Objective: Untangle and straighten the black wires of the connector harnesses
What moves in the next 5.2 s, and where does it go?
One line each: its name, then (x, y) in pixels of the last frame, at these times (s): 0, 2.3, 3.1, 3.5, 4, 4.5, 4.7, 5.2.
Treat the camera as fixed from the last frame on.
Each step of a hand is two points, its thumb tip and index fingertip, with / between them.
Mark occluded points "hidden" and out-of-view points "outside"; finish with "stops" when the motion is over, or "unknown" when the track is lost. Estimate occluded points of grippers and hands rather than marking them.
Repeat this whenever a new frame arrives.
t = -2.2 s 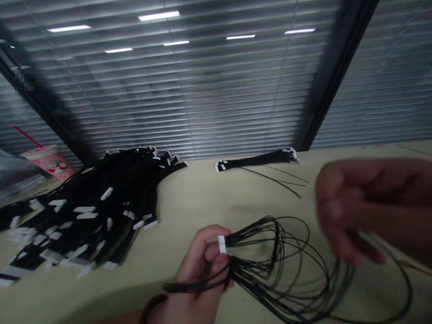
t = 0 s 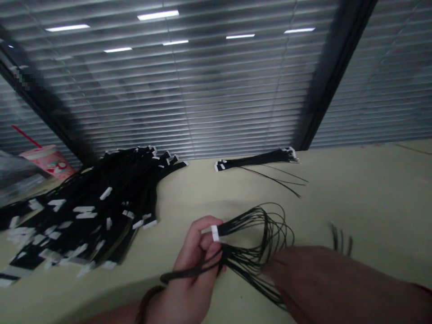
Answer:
black wire harness with white connectors: (236, 254) (237, 261) (237, 272) (243, 283) (231, 247) (234, 258) (234, 259) (234, 252)
left hand: (218, 241)/(222, 228) (218, 248)/(223, 234) (218, 260)/(223, 239) (229, 276)/(238, 253) (217, 233)/(216, 224) (220, 245)/(224, 231) (222, 248)/(228, 234) (225, 237)/(222, 227)
right hand: (292, 284)/(280, 303) (290, 211)/(295, 232) (271, 266)/(257, 285) (269, 270)/(254, 278) (309, 255)/(295, 264) (254, 271)/(265, 299) (250, 271)/(254, 293) (388, 159)/(361, 214)

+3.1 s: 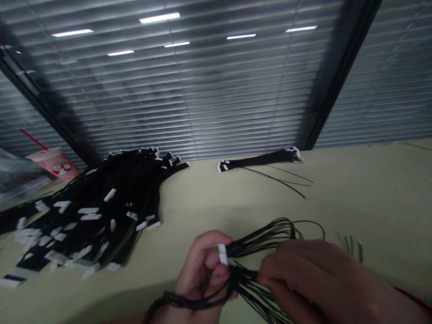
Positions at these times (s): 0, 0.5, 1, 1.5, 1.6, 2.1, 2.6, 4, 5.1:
black wire harness with white connectors: (243, 276) (250, 289) (236, 250) (239, 261) (240, 262) (240, 255) (245, 269) (249, 281) (248, 286)
left hand: (223, 263)/(228, 242) (235, 281)/(244, 256) (222, 235)/(220, 226) (225, 248)/(229, 234) (227, 251)/(233, 237) (229, 240)/(227, 229) (227, 253)/(234, 240) (237, 270)/(243, 249) (237, 274)/(240, 253)
right hand: (279, 272)/(264, 290) (277, 276)/(261, 282) (319, 260)/(304, 268) (260, 274)/(272, 304) (256, 274)/(261, 298) (404, 159)/(374, 217) (275, 228)/(286, 249) (262, 271)/(263, 293) (270, 282)/(258, 290)

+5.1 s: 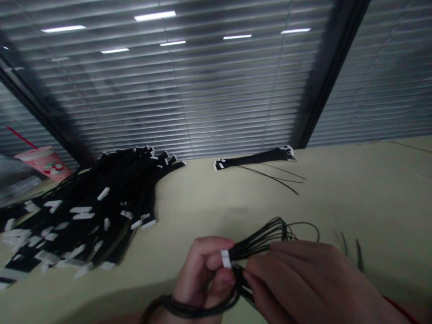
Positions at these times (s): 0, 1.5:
black wire harness with white connectors: (240, 277) (229, 242)
left hand: (230, 267)/(233, 246) (216, 229)/(213, 219)

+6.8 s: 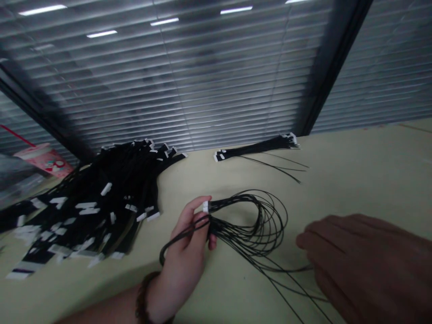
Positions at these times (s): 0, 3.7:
left hand: (209, 214)/(208, 201) (221, 219)/(214, 210)

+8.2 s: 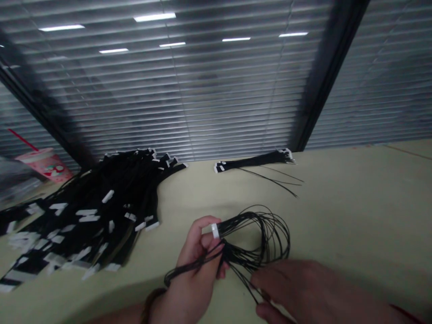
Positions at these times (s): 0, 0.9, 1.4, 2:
black wire harness with white connectors: (237, 254) (239, 255) (246, 278) (250, 289)
left hand: (227, 235)/(220, 227) (227, 238)/(222, 228) (230, 265)/(231, 245) (236, 280)/(238, 254)
right hand: (271, 302)/(261, 303) (344, 184)/(338, 192) (298, 245)/(313, 260) (287, 286)/(275, 301)

